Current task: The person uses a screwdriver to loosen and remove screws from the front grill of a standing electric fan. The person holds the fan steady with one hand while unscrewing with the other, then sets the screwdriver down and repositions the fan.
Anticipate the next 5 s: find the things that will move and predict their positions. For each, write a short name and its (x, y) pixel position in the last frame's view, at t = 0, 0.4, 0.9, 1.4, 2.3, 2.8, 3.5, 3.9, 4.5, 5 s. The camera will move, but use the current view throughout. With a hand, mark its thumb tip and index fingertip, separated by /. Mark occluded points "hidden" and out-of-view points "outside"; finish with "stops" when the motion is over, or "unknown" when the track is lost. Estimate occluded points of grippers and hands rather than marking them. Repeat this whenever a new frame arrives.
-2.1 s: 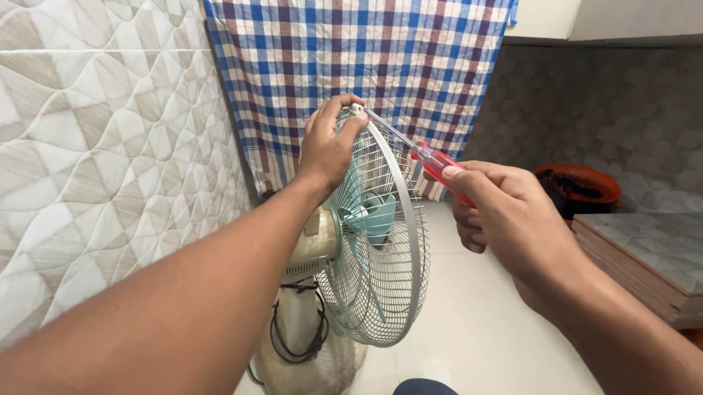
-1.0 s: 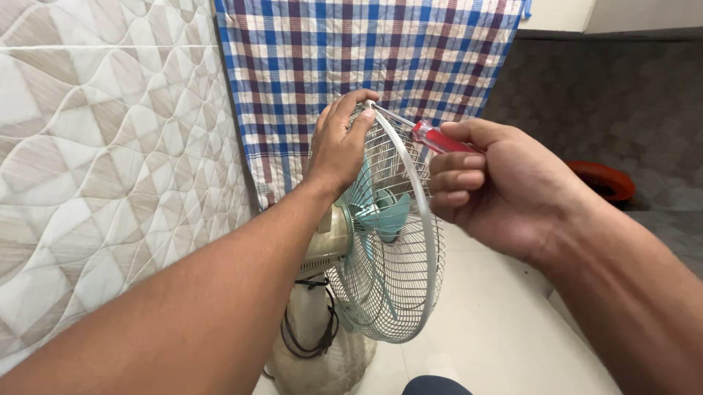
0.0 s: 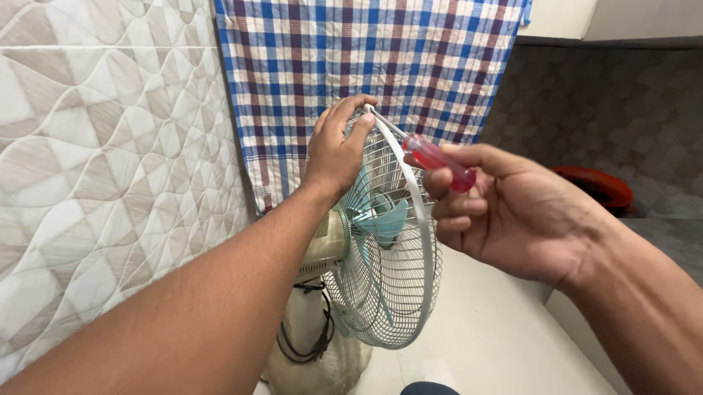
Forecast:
red-handled screwdriver: (423, 151) (428, 140) (426, 137) (427, 134) (425, 131) (423, 148) (425, 143) (425, 137) (426, 146) (421, 149)
right hand: (452, 146)/(426, 153) (482, 152)/(433, 154) (477, 130)/(426, 161) (488, 151)/(437, 152) (483, 142)/(431, 146) (476, 138)/(427, 157) (480, 135)/(435, 163) (496, 153)/(443, 158) (484, 140)/(430, 168) (468, 156)/(445, 164)

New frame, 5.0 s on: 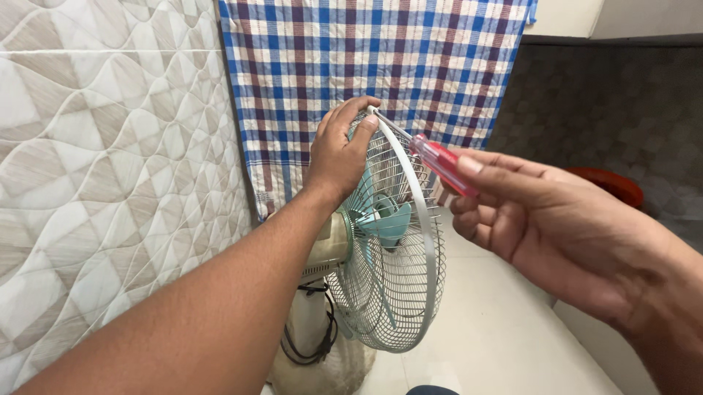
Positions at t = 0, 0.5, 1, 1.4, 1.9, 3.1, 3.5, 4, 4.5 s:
red-handled screwdriver: (426, 151) (432, 148) (426, 136) (428, 140) (428, 136) (423, 146) (423, 137) stops
left hand: (372, 120)/(376, 103) (372, 119)/(374, 104) (372, 121)/(374, 105) (371, 120)/(373, 104) (370, 121)/(372, 105) (369, 122)/(371, 106) (390, 135)/(373, 104) (397, 136)/(379, 116) (406, 136)/(373, 85)
right hand: (473, 158)/(450, 167) (456, 183)/(471, 146) (484, 145)/(425, 148) (489, 123)/(429, 151) (495, 141)/(439, 142) (472, 138)/(413, 162) (479, 161)/(424, 147) (479, 157)/(428, 151) (488, 138)/(440, 168)

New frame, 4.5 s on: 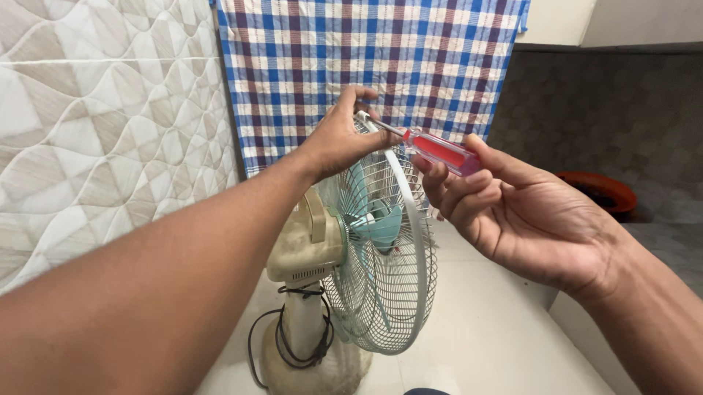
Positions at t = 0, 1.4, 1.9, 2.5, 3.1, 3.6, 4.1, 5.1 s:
red-handled screwdriver: (421, 143) (427, 146) (424, 142) (414, 155) (412, 154) (418, 157) stops
left hand: (404, 139)/(372, 90) (353, 67)/(372, 87) (346, 68)/(374, 96) (331, 70)/(369, 100) (333, 69)/(371, 104) (333, 70)/(369, 103) (344, 85)/(370, 105) (343, 82)/(370, 104)
right hand: (482, 141)/(436, 171) (481, 150)/(438, 166) (483, 157)/(428, 154) (471, 158)/(424, 177) (465, 161)/(417, 180) (461, 155)/(410, 174) (464, 167)/(421, 174) (476, 167)/(425, 181)

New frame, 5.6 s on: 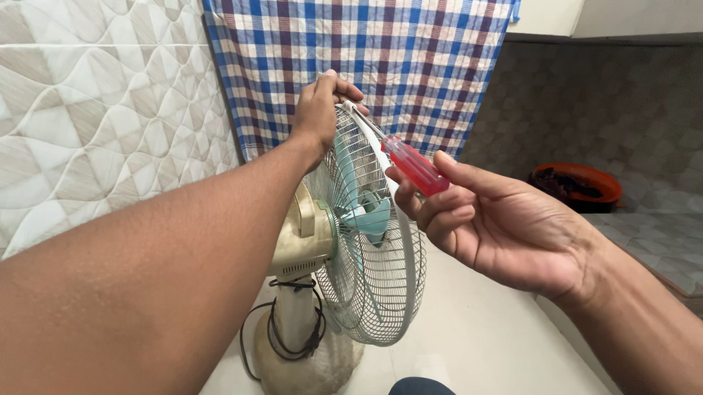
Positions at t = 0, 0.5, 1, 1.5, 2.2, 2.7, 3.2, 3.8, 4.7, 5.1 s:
red-handled screwdriver: (399, 153) (400, 152) (406, 151) (406, 143) (403, 148) (403, 144) (411, 138) stops
left hand: (328, 72)/(356, 93) (327, 72)/(355, 94) (327, 71)/(355, 95) (329, 71)/(356, 93) (329, 72)/(356, 93) (336, 87)/(352, 95) (381, 141)/(340, 92) (383, 136)/(331, 85) (380, 136)/(346, 95) (382, 136)/(343, 88)
right hand: (449, 158)/(402, 175) (448, 154)/(406, 179) (453, 155)/(413, 169) (458, 157)/(411, 165) (455, 156)/(408, 160) (458, 163)/(401, 169) (465, 150)/(410, 157) (466, 147)/(415, 160) (464, 138)/(424, 163) (471, 152)/(425, 158)

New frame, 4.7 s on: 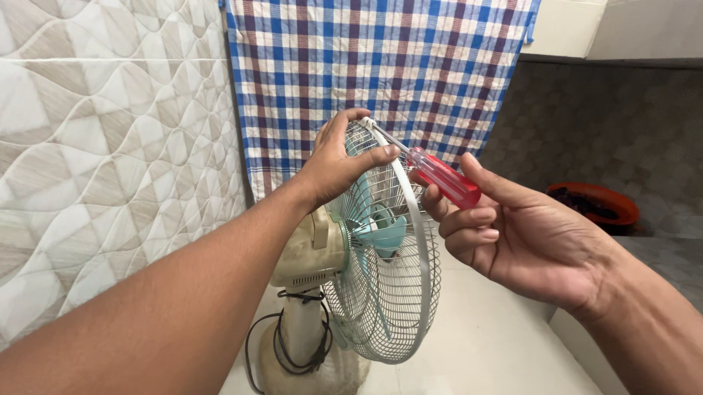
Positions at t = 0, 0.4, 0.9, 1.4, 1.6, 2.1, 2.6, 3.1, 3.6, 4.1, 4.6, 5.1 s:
right hand: (478, 162)/(438, 185) (484, 176)/(439, 180) (481, 158)/(434, 180) (479, 174)/(425, 175) (476, 175)/(425, 185) (464, 179)/(416, 189) (468, 171)/(424, 191) (464, 169)/(434, 190) (439, 187)/(422, 186) (448, 183)/(435, 193) (473, 181)/(442, 188) (456, 160)/(415, 173)

